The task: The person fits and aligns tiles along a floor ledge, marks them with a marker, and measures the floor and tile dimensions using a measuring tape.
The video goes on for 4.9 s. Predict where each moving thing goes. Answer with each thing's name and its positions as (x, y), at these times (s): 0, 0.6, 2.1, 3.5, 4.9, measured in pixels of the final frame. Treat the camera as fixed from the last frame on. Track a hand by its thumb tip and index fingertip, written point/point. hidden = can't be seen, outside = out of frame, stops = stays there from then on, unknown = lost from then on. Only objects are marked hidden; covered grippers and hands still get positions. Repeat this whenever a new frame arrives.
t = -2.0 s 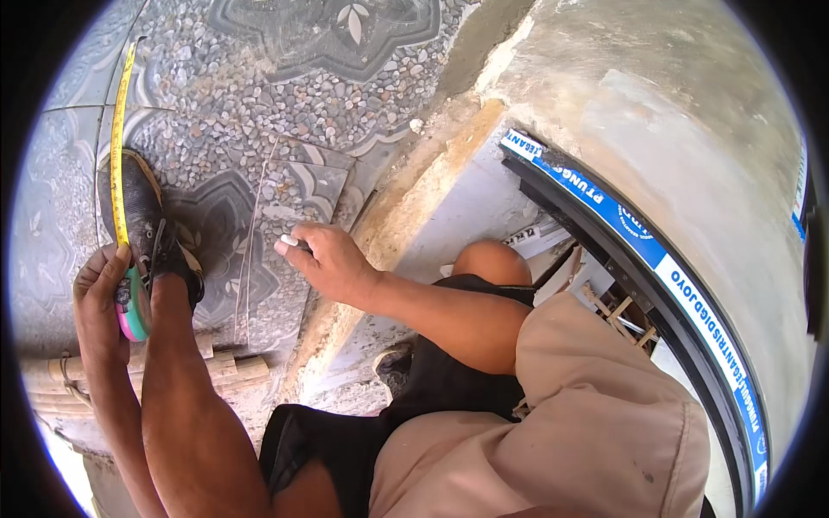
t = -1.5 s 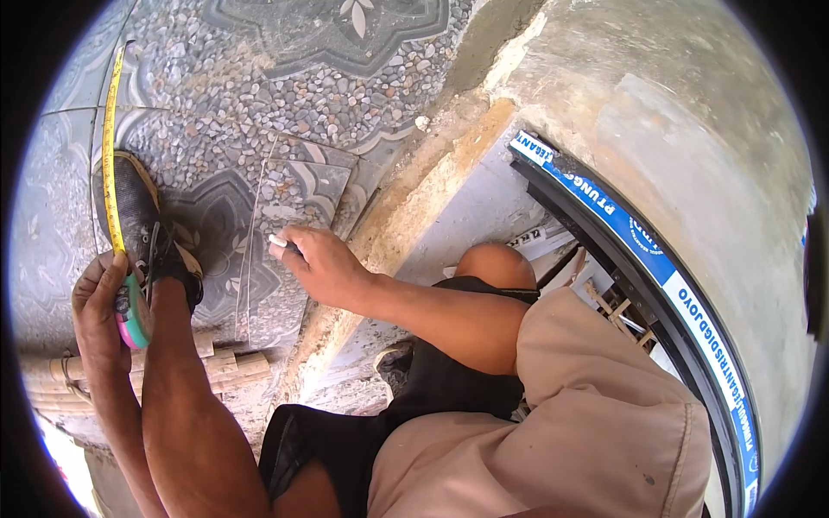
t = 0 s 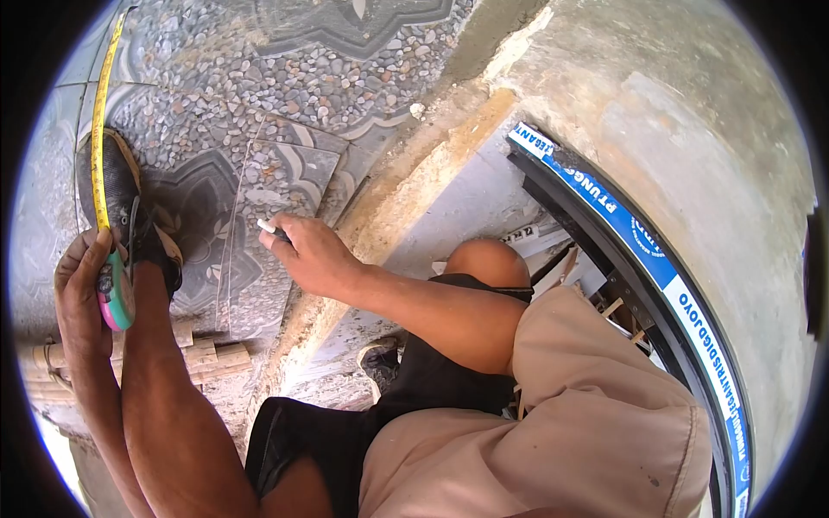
pink and green tape measure: (115, 291) (116, 289) (210, 218) (401, 267) (399, 269)
black marker with white cap: (273, 231) (273, 232) (296, 339) hidden hidden
left hand: (101, 234)/(112, 245) (103, 233)/(114, 234) (247, 149)/(245, 165) (414, 223)/(410, 231) (411, 226)/(405, 233)
right hand: (269, 238)/(277, 236) (267, 240)/(274, 235) (306, 349)/(316, 333) (311, 344)/(305, 343) (308, 348)/(301, 345)

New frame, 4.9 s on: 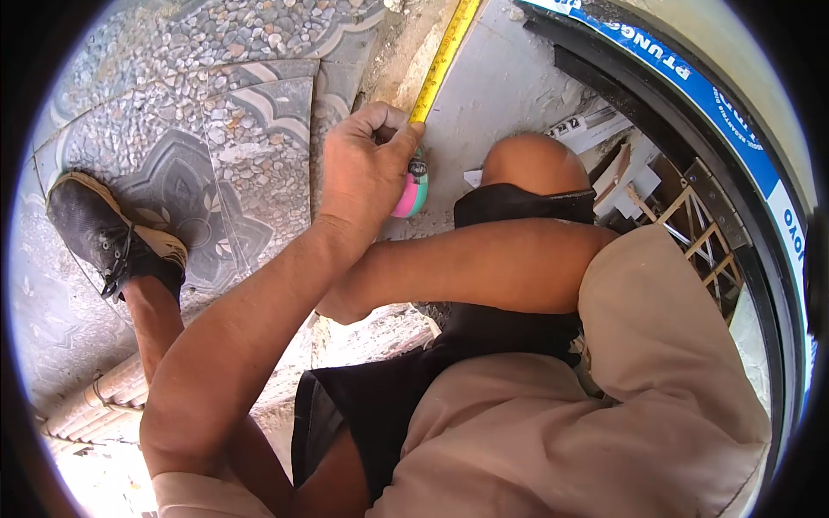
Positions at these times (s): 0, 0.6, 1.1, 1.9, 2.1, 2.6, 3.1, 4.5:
pink and green tape measure: (412, 189) (415, 189) (416, 187) (414, 184) (397, 117) (498, 30) outside (99, 300)
left hand: (415, 132)/(410, 143) (418, 128)/(410, 140) (422, 126)/(413, 141) (424, 123)/(416, 137) (400, 62)/(406, 80) outside outside (87, 220)/(87, 228)
right hand: (335, 304)/(328, 301) (334, 304)/(327, 303) (331, 301)/(325, 301) (333, 309)/(330, 307) (339, 309)/(334, 302) (331, 314)/(331, 307) (330, 314)/(324, 310) (522, 19)/(518, 15)

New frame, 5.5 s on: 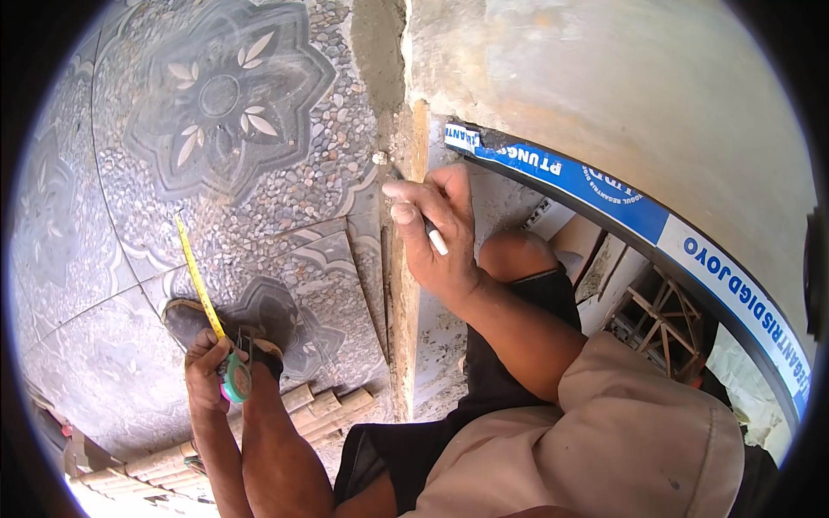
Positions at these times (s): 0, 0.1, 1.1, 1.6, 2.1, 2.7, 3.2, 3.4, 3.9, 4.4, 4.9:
black marker with white cap: (426, 224) (436, 218) (395, 200) (355, 239) (352, 241) (350, 246) (351, 246) (350, 247) (350, 250) (350, 250) (376, 221)
right hand: (397, 209)/(402, 177) (390, 204)/(391, 180) (367, 194)/(373, 200) (336, 249)/(353, 239) (337, 255)/(348, 243) (338, 257)/(348, 251) (339, 257)/(348, 253) (338, 259)/(347, 254) (337, 261)/(346, 256) (337, 264)/(347, 253) (360, 238)/(377, 175)

